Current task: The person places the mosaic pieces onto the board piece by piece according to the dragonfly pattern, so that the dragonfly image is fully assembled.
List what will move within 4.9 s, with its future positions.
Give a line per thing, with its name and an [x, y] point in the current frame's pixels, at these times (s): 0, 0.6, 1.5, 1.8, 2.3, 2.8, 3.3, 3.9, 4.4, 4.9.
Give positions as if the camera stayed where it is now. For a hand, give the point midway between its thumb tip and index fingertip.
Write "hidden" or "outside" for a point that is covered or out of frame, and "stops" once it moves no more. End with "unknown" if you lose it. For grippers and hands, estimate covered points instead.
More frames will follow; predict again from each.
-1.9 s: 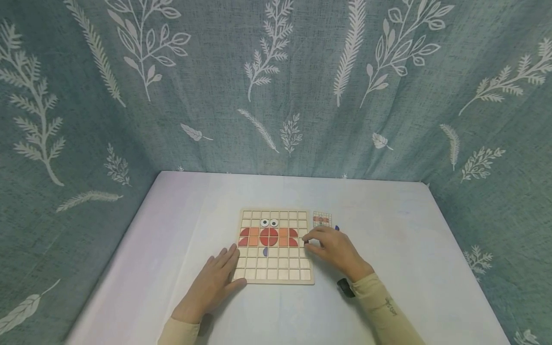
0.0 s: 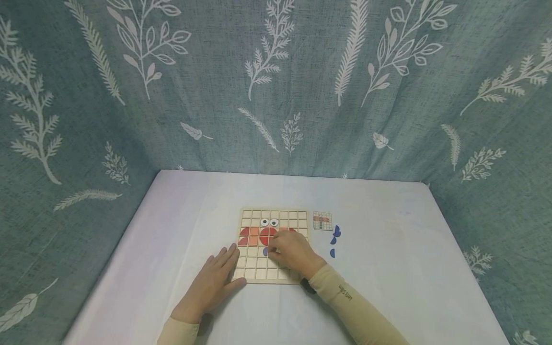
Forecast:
blue semicircle mosaic piece: [332, 253] [332, 253] [332, 253] [332, 253] [332, 253] [333, 253] [321, 252] [294, 258] [273, 261] [265, 262]
right hand: [262, 252] [265, 253] [318, 244] [327, 248] [326, 252] [325, 253] [313, 251] [286, 258] [266, 261] [259, 262]

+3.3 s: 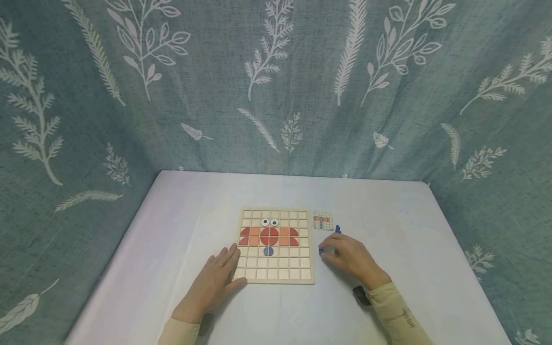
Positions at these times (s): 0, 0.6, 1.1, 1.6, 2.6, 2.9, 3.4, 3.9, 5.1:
blue semicircle mosaic piece: [321, 251] [294, 258] [274, 260] [266, 262] stops
right hand: [313, 251] [287, 258] [266, 261] [260, 262] [258, 261] [256, 262] [259, 262] [274, 254] [328, 242]

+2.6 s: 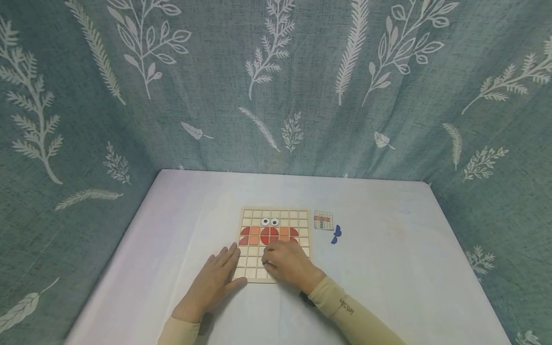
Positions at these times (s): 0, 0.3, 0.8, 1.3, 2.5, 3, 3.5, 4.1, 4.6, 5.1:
blue semicircle mosaic piece: [334, 240] [334, 240] [334, 240] [334, 240] [334, 240] [335, 243] [332, 245] [312, 249] [290, 254] [274, 261]
right hand: [258, 261] [256, 262] [259, 262] [274, 254] [329, 242] [327, 244] [324, 245] [303, 249] [282, 255] [267, 261]

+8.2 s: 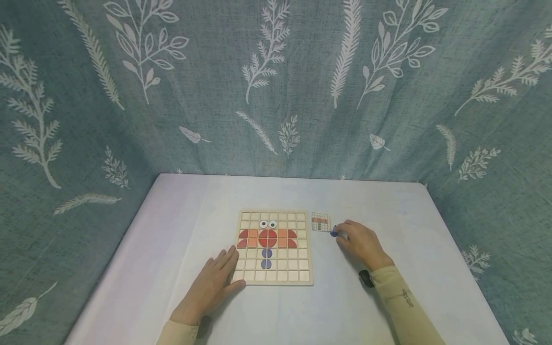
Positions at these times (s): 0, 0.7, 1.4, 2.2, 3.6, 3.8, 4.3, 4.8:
blue semicircle mosaic piece: [334, 234] [331, 237] [331, 237] [324, 239] [264, 271] [262, 273] stops
right hand: [329, 235] [325, 236] [322, 239] [317, 241] [259, 270] [256, 273] stops

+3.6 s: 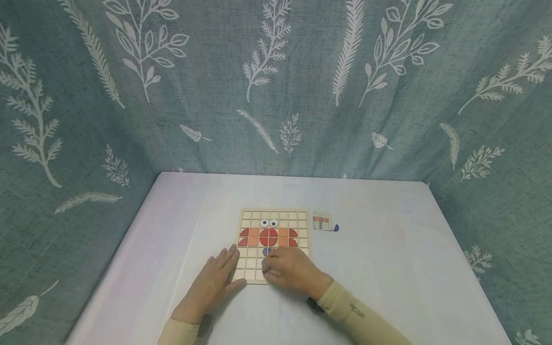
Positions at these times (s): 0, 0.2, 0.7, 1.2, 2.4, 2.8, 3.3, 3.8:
right hand: [260, 269] [257, 272] [256, 273] [254, 274] [324, 227] [327, 231] [329, 235] [328, 240]

